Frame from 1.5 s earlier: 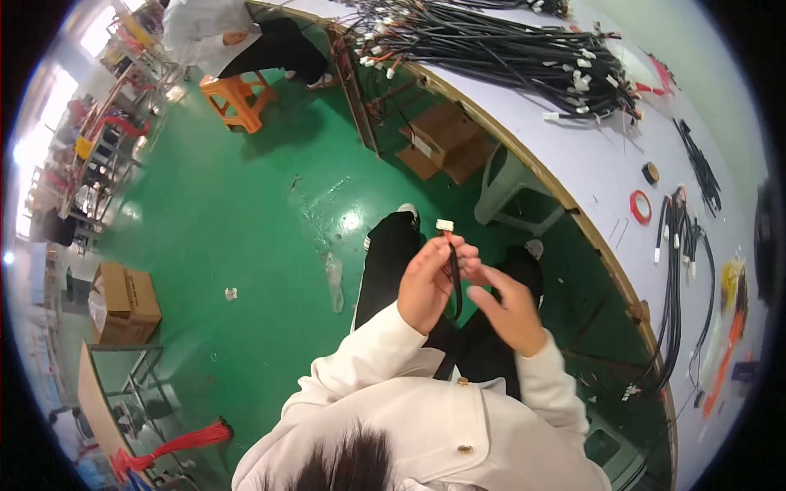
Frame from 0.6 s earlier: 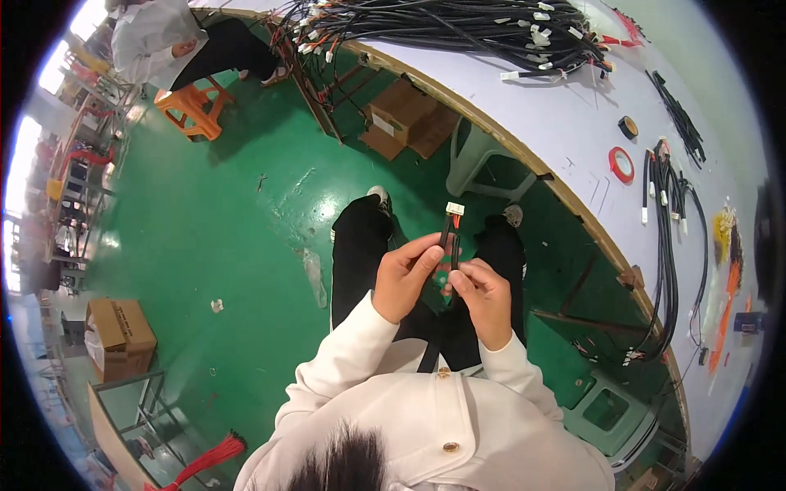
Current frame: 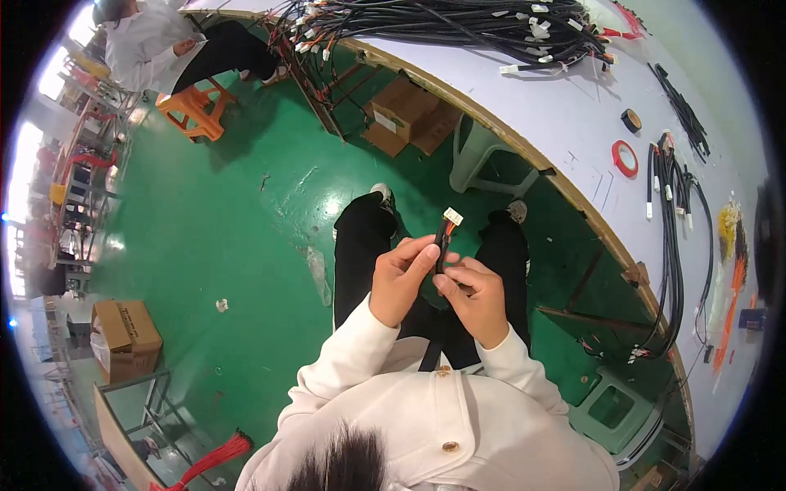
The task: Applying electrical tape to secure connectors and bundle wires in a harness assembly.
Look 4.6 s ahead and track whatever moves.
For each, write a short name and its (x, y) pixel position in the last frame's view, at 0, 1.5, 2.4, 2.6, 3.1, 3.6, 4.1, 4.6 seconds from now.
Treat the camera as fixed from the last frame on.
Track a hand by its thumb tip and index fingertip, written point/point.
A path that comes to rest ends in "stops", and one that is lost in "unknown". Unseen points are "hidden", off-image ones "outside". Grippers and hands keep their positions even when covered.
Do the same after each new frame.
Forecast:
black wire harness with white connectors: (441, 252) (450, 272) (464, 261) (461, 259) (463, 271) (467, 260) (465, 264) (458, 267)
left hand: (435, 251)/(445, 238) (447, 270)/(450, 268) (461, 276)/(464, 250) (454, 267)/(451, 248) (457, 281)/(457, 265) (457, 272)/(454, 254) (457, 276)/(458, 258) (451, 274)/(447, 265)
right hand: (438, 281)/(441, 273) (472, 253)/(466, 248) (495, 248)/(486, 244) (493, 247)/(484, 243) (490, 260)/(478, 255) (498, 247)/(483, 243) (498, 246)/(482, 244) (491, 250)/(484, 243)

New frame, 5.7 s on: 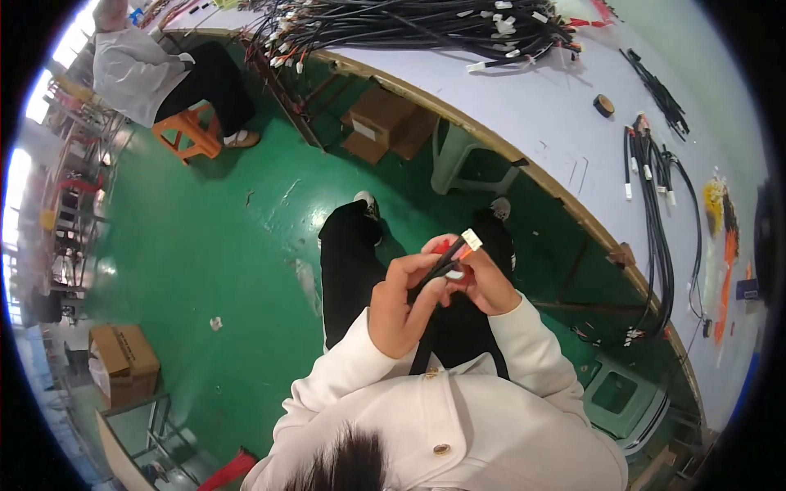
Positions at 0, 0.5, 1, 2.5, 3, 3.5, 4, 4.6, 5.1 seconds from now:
black wire harness with white connectors: (438, 269) (441, 282) (436, 280) (434, 272) (426, 268) (438, 266) (435, 288) (438, 302) (426, 288)
red tape roll: (452, 261) (443, 276) (445, 280) (453, 300) (450, 297) (454, 295) (450, 267) (432, 263) (440, 296)
left hand: (434, 282)/(431, 258) (436, 300)/(422, 246) (432, 296)/(425, 263) (433, 284)/(420, 270) (425, 282)/(415, 272) (415, 290)/(421, 278) (423, 297)/(421, 286) (422, 312)/(424, 309) (418, 302)/(422, 278)
right hand: (456, 249)/(432, 255) (449, 302)/(426, 252) (440, 307)/(427, 251) (431, 323)/(452, 273) (437, 321)/(439, 272) (442, 315)/(437, 285) (452, 293)/(453, 274) (437, 300)/(442, 282) (439, 327)/(418, 255)

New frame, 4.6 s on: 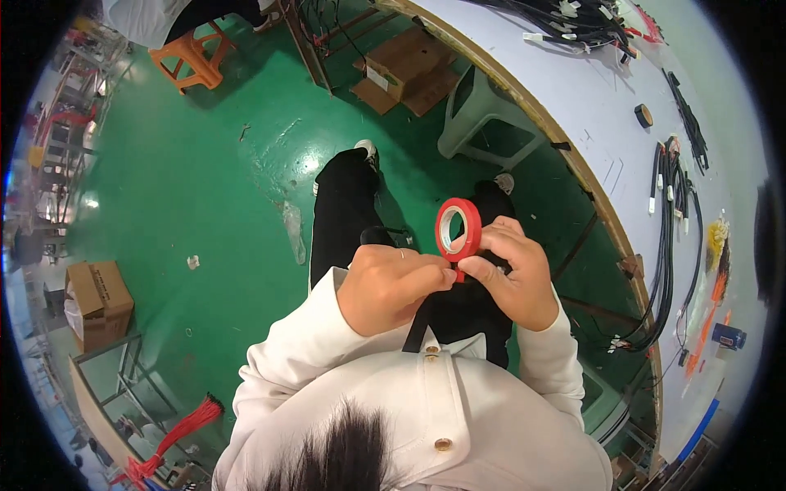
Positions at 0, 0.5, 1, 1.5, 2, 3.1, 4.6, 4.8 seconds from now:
black wire harness with white connectors: (457, 275) (444, 256) (432, 218) (411, 175) (409, 178) (438, 195) (455, 232) (452, 232)
red tape roll: (458, 230) (460, 269) (546, 203) (616, 140) (612, 116) stops
left hand: (435, 282)/(441, 280) (433, 270)/(442, 245) (425, 225)/(420, 207) (407, 191)/(412, 168) (412, 189)/(408, 173) (430, 204)/(444, 189) (437, 244)/(458, 229) (436, 244)/(452, 229)
right hand: (460, 273)/(465, 253) (454, 303)/(444, 218) (438, 233)/(439, 228) (600, 120)/(611, 123) (670, 91)/(669, 88) (713, 117)/(710, 119) (467, 279)/(466, 269) (463, 281)/(464, 270)

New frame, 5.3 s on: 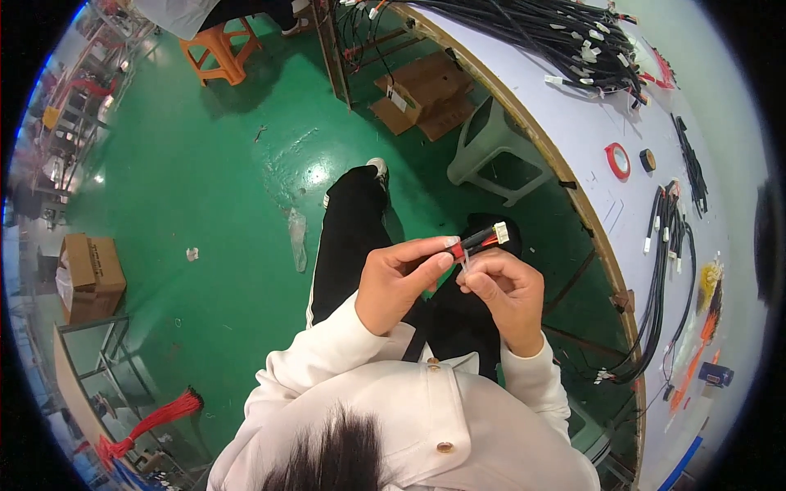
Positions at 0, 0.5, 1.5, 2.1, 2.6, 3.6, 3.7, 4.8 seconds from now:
black wire harness with white connectors: (461, 248) (462, 251) (474, 303) (463, 301) (466, 316) (416, 276) (418, 280) (490, 253)
white zip tie: (467, 260) (460, 263) (472, 281) (469, 283) (465, 301) hidden hidden hidden
left hand: (447, 262)/(453, 243) (445, 267)/(454, 244) (457, 314)/(468, 305) (452, 309)/(466, 287) (450, 317)/(462, 311) (309, 260)/(313, 240) (348, 258)/(356, 238) (477, 268)/(485, 238)
right hand: (468, 282)/(470, 277) (464, 281)/(469, 279) (475, 259)/(477, 258) (468, 274)/(468, 276) (457, 279)/(467, 283) (472, 288)/(471, 277) (466, 290)/(464, 279) (511, 272)/(503, 276)

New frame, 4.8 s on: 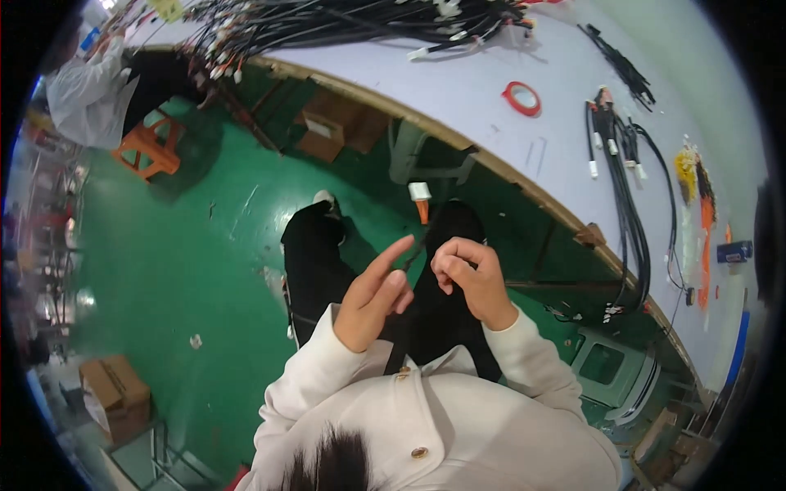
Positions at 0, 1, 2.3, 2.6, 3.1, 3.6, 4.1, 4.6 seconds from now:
black wire harness with white connectors: (413, 255) (408, 291) (409, 285) (413, 284) (409, 290) (415, 289) (404, 283) (329, 238)
black tape roll: hidden (427, 288) (424, 294) (433, 271) (421, 290) (424, 274) (417, 284) hidden
left hand: (401, 276)/(406, 242) (406, 302)/(406, 283) (404, 289)/(401, 294) (396, 287)/(402, 279) (407, 296)/(406, 312) (408, 302)/(415, 289) (403, 295)/(408, 295) (320, 238)/(325, 240)
right hand: (443, 264)/(438, 270) (431, 312)/(428, 253) (418, 315)/(406, 291) (456, 262)/(416, 282) (424, 310)/(404, 275) (466, 276)/(436, 297) (417, 300)/(398, 268) (411, 363)/(407, 363)

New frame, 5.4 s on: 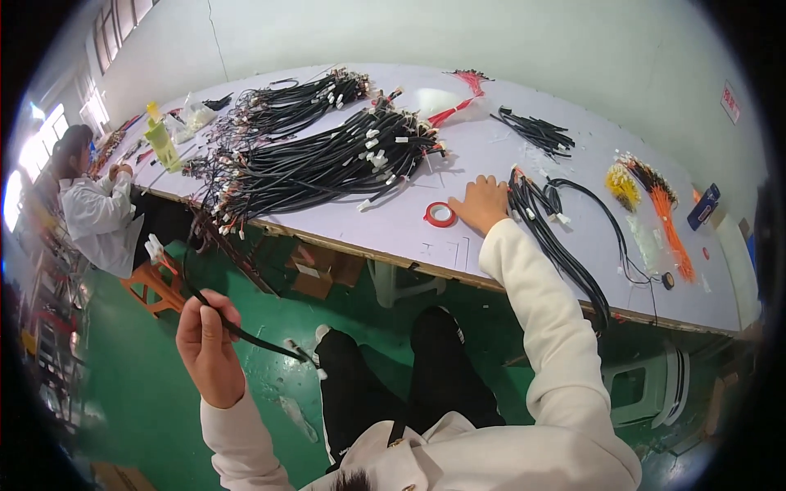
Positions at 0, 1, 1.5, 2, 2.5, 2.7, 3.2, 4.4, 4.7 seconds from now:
black wire harness with white connectors: hidden hidden (518, 186) (476, 298) (397, 367) (369, 388) (373, 404) (382, 401) (374, 401)
left hand: (205, 309)/(220, 303) (233, 224)/(234, 216) (374, 274)/(381, 267) (430, 284)/(446, 273) (216, 321)/(222, 314) (209, 352)/(219, 348) (269, 387)/(280, 385) (273, 405)/(270, 400) (270, 402)/(275, 396)
right hand: (458, 201)/(473, 192) (408, 164)/(404, 145) (533, 148)/(531, 153) (474, 318)/(470, 297) (535, 366)/(530, 362) (492, 370)/(485, 372) (498, 383)/(497, 379) (496, 372)/(497, 367) (501, 376)/(499, 372)

